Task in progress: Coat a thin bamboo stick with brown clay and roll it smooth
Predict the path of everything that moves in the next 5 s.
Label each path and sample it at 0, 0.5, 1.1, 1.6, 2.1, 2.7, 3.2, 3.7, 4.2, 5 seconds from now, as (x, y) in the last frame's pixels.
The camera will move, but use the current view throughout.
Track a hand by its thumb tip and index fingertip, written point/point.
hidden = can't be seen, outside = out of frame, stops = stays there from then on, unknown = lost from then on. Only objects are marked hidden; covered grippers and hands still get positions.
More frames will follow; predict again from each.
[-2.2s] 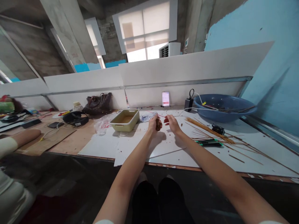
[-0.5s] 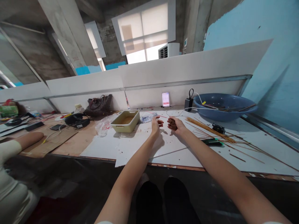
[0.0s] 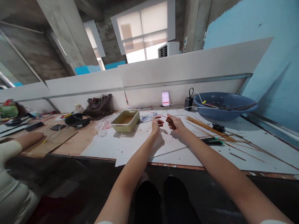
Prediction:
lump of brown clay: (171, 123) (171, 125) (160, 124) (158, 124) (168, 127) (168, 127) (172, 123) (159, 123) stops
left hand: (157, 117)/(160, 118) (158, 118)/(162, 119) (155, 114)/(161, 118) (158, 115)/(157, 120) (168, 119)/(168, 122) (164, 118)/(165, 111) (157, 116)/(161, 116) (158, 115)/(158, 118) (158, 116)/(154, 120) (153, 115)/(153, 119)
right hand: (167, 114)/(169, 118) (168, 111)/(172, 120) (163, 115)/(163, 116) (172, 113)/(170, 116) (168, 116)/(165, 120) (162, 116)/(163, 119) (167, 112)/(170, 117) (164, 114)/(163, 112) (171, 112)/(168, 113) (159, 122)/(156, 116)

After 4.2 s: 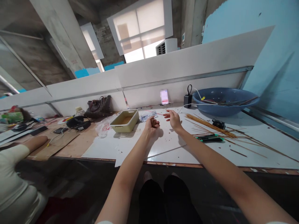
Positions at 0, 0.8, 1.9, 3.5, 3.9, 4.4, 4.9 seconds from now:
lump of brown clay: (155, 123) (154, 122) hidden (155, 124) (151, 123) (153, 122) (162, 126)
left hand: (156, 116)/(153, 120) (151, 114)/(152, 119) (159, 115)/(160, 108) (153, 116)/(157, 115) (147, 118)/(149, 118) (149, 116)/(152, 119) (159, 118)/(158, 109)
right hand: (168, 111)/(166, 111) (156, 121)/(153, 116) unknown

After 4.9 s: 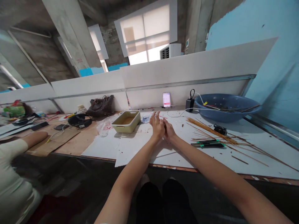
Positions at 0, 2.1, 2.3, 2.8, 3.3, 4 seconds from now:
lump of brown clay: (165, 128) (157, 124) (157, 124) (155, 124) (171, 125) hidden
left hand: (162, 119)/(161, 111) (156, 119)/(157, 119) (155, 119)/(157, 119) (152, 118)/(153, 121) (171, 123)/(172, 116) (169, 129)/(172, 117)

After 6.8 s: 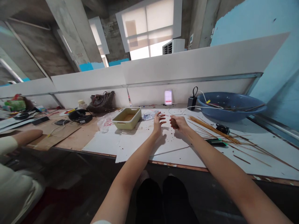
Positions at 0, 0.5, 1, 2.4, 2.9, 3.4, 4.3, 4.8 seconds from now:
lump of brown clay: (174, 123) (164, 123) hidden (172, 123) (165, 121) stops
left hand: (161, 115)/(161, 113) (162, 114)/(168, 118) unknown
right hand: (169, 116)/(172, 119) (163, 118)/(165, 114) (168, 114)/(168, 113) (175, 110)/(168, 117) (166, 117)/(168, 119) (163, 123)/(164, 122) (165, 123)/(165, 123) (165, 122)/(165, 122)

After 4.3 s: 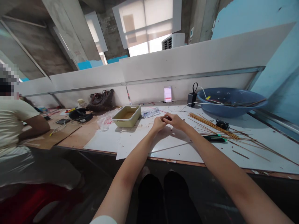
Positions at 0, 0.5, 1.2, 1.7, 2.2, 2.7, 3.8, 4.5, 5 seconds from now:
lump of brown clay: (166, 118) (164, 119) (165, 120) (166, 120) (164, 119) (164, 118) (163, 118) (162, 118) (147, 122)
left hand: (167, 123)/(169, 121) (168, 122)/(168, 123) (172, 118)/(169, 124) (173, 122)/(170, 123) (172, 120)/(168, 123) (172, 120)/(171, 120) (171, 118)/(169, 121) (168, 118)/(164, 120) (156, 120)/(154, 119)
right hand: (164, 120)/(164, 120) (165, 119)/(164, 119) (166, 115)/(167, 116) (167, 118)/(169, 119) (166, 116)/(168, 118) (165, 117)/(167, 118) (167, 116)/(167, 116) (168, 112)/(169, 113) (170, 109)/(172, 117)

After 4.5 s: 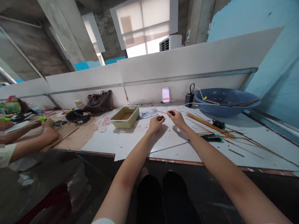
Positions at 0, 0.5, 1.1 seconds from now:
lump of brown clay: (160, 118) (145, 123) (145, 124)
left hand: (166, 118)/(163, 121) (154, 120)/(153, 120) (155, 112)/(157, 110)

